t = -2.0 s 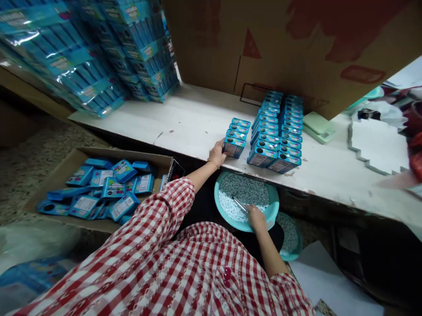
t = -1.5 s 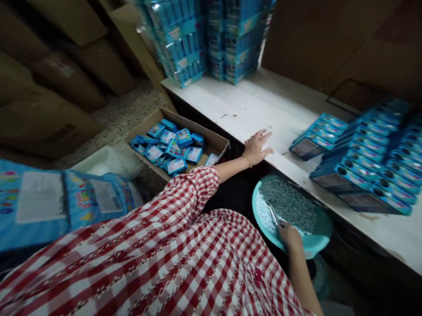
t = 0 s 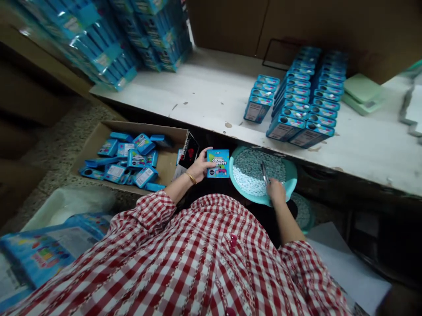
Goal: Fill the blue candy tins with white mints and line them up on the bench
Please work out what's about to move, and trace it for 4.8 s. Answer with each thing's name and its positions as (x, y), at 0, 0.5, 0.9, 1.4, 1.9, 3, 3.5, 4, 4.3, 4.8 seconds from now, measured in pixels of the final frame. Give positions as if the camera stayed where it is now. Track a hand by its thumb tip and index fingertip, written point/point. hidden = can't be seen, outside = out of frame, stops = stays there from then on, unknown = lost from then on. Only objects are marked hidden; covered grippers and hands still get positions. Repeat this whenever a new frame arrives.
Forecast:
metal scoop: (265, 174) (250, 179) (248, 179) (253, 175) (272, 171) (248, 177) (262, 174) (264, 170) (266, 170) (251, 182)
blue candy tin: (218, 163) (217, 183) (216, 183) (233, 165) (249, 162) (245, 155) (250, 158) (253, 166) (250, 158) (247, 155)
left hand: (218, 162)/(213, 148) (215, 187)/(219, 182) (215, 193)/(220, 182) (233, 172)/(229, 163) (249, 166)/(251, 158) (244, 161)/(241, 152) (248, 162)/(248, 154) (247, 169)/(252, 161) (245, 163)/(247, 154) (245, 160)/(244, 152)
right hand: (271, 183)/(269, 180) (254, 184)/(251, 184) (253, 185)/(247, 183) (262, 184)/(255, 181) (284, 181)/(276, 178) (254, 183)/(250, 181) (273, 183)/(266, 181) (276, 175)/(271, 178) (277, 180)/(272, 176) (255, 187)/(250, 182)

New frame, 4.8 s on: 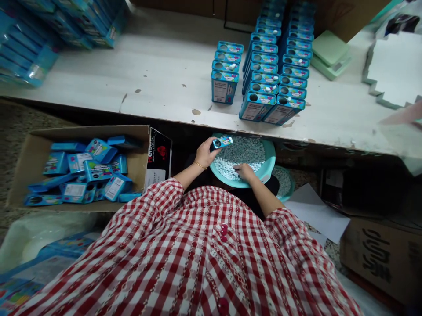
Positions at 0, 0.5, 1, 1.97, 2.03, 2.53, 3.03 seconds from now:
metal scoop: (233, 168) (241, 154) (240, 153) (231, 163) (234, 162) (238, 154) (238, 154)
blue candy tin: (222, 143) (228, 148) (229, 149) (221, 143) (221, 143) (228, 149) (229, 148)
left hand: (220, 149)/(219, 140) (224, 153)/(226, 144) (225, 154)/(227, 145) (218, 149)/(217, 140) (218, 149)/(217, 140) (223, 154)/(226, 145) (223, 153)/(227, 145)
right hand: (237, 171)/(232, 168) (253, 161)/(243, 157) (250, 155)/(246, 156) (242, 169)/(237, 167) (245, 169)/(240, 166) (251, 158)/(245, 160) (252, 157)/(246, 159)

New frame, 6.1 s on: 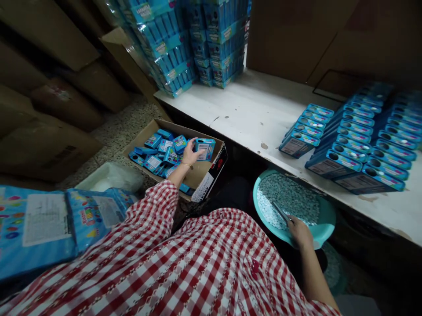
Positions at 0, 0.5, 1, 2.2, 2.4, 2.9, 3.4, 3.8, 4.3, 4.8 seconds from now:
metal scoop: (281, 212) (302, 201) hidden (296, 199) (307, 205) (270, 204) (293, 200) (293, 197) (278, 206) (288, 206)
blue candy tin: (204, 150) (253, 186) (258, 189) (276, 190) (275, 184) (271, 179) (277, 188) (277, 190) (272, 181) (273, 182)
left hand: (207, 151)/(200, 142) (254, 187)/(251, 177) (261, 187)/(256, 181) (272, 194)/(280, 188) (270, 189)/(273, 180) (267, 185)/(266, 174) (270, 190)/(276, 183) (269, 192)/(277, 185) (267, 186)/(267, 177) (268, 186)/(270, 177)
right hand: (290, 221)/(286, 217) (309, 217)/(305, 213) unknown

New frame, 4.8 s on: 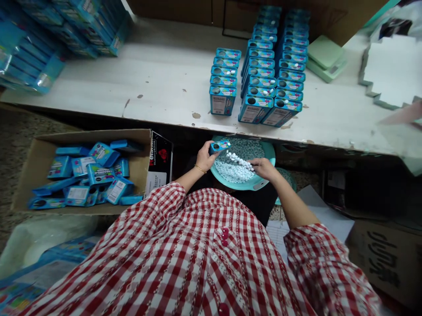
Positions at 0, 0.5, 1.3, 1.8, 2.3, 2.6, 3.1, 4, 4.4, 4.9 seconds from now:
metal scoop: (240, 161) (236, 154) (232, 168) (241, 156) (242, 157) (246, 163) (244, 170) (243, 172) stops
blue candy tin: (224, 83) (224, 83) (224, 83) (224, 83) (224, 83) (224, 83) (224, 83) (224, 83) (226, 66) (236, 39)
blue candy tin: (222, 101) (222, 101) (222, 101) (222, 101) (222, 101) (222, 101) (222, 101) (222, 101) (227, 79) (236, 50)
blue candy tin: (220, 147) (226, 151) (218, 149) (225, 151) (225, 152) (220, 150) (229, 143) (221, 111) (226, 92) (235, 64)
blue candy tin: (224, 73) (224, 73) (224, 73) (224, 73) (224, 73) (224, 73) (224, 73) (224, 73) (229, 53) (238, 26)
blue candy tin: (226, 63) (226, 63) (226, 63) (226, 63) (226, 63) (226, 63) (226, 63) (226, 63) (231, 39) (239, 16)
blue candy tin: (228, 54) (228, 54) (228, 54) (228, 54) (228, 54) (228, 54) (228, 54) (228, 54) (233, 30) (241, 6)
left hand: (218, 153)/(216, 144) (221, 157)/(226, 148) (215, 155)/(214, 145) (219, 157)/(222, 147) (219, 156)/(223, 147) (214, 155)/(217, 145) (230, 150)/(224, 137) (218, 116)/(214, 96) (220, 98)/(217, 82) (230, 74)/(224, 59)
right hand: (252, 168)/(242, 164) (251, 154)/(245, 154) (239, 172)/(234, 170) (251, 160)/(244, 160) (254, 161)/(246, 159) (260, 167)/(252, 164) (256, 172)/(250, 169) (254, 173)/(248, 172) (254, 174)/(247, 173) (253, 176)/(243, 173)

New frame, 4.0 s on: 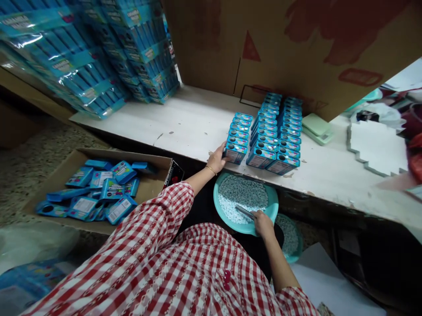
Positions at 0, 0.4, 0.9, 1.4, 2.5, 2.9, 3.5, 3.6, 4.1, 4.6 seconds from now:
metal scoop: (245, 212) (244, 213) (244, 212) (244, 207) (244, 206) (244, 203) (243, 199) (238, 201) (244, 196) hidden
blue candy tin: (237, 141) (241, 126) (249, 109) stops
blue candy tin: (235, 147) (240, 133) (248, 115) stops
blue candy tin: (233, 155) (238, 141) (247, 123) stops
blue candy tin: hidden hidden hidden hidden (138, 182) (199, 192) (196, 221) (195, 219) (217, 192) (230, 197)
blue candy tin: (239, 132) (243, 118) (251, 103) stops
blue candy tin: (241, 123) (246, 111) (252, 98) stops
blue candy tin: (243, 117) (248, 106) (254, 93) stops
left hand: (229, 158)/(228, 142) (233, 144)/(231, 133) (242, 128)/(238, 117) (189, 138)/(184, 128) (143, 186)/(143, 178) (197, 188)/(196, 186) (190, 222)/(200, 202) (191, 221)/(197, 203) (215, 197)/(211, 184) (229, 202)/(230, 189)

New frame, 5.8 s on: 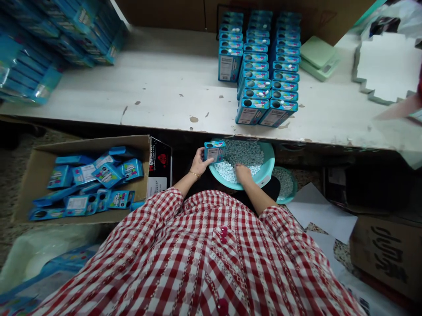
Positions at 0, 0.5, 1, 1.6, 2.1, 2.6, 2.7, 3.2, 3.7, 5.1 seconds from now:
metal scoop: (235, 165) (239, 161) (237, 156) (241, 157) (233, 168) (237, 157) (232, 156) (237, 161) (232, 168) (245, 167)
blue candy tin: (215, 151) (216, 149) (222, 156) (218, 152) (218, 149) (221, 156) (220, 156) (219, 153) (218, 149) (219, 110)
left hand: (214, 160)/(207, 150) (212, 157)/(207, 147) (218, 162)/(220, 153) (214, 160)/(211, 151) (214, 158)/(210, 149) (217, 161)/(219, 153) (217, 162)/(218, 153) (214, 160)/(211, 152) (214, 158)/(210, 149) (215, 123)/(208, 110)
right hand: (240, 168)/(238, 169) (251, 170)/(243, 169) (251, 158)/(244, 159) (252, 162)/(247, 160) (243, 174)/(237, 173) (251, 159)/(246, 163) (250, 159)/(246, 161) (246, 166)/(242, 165) (243, 172)/(237, 170) (251, 172)/(249, 172)

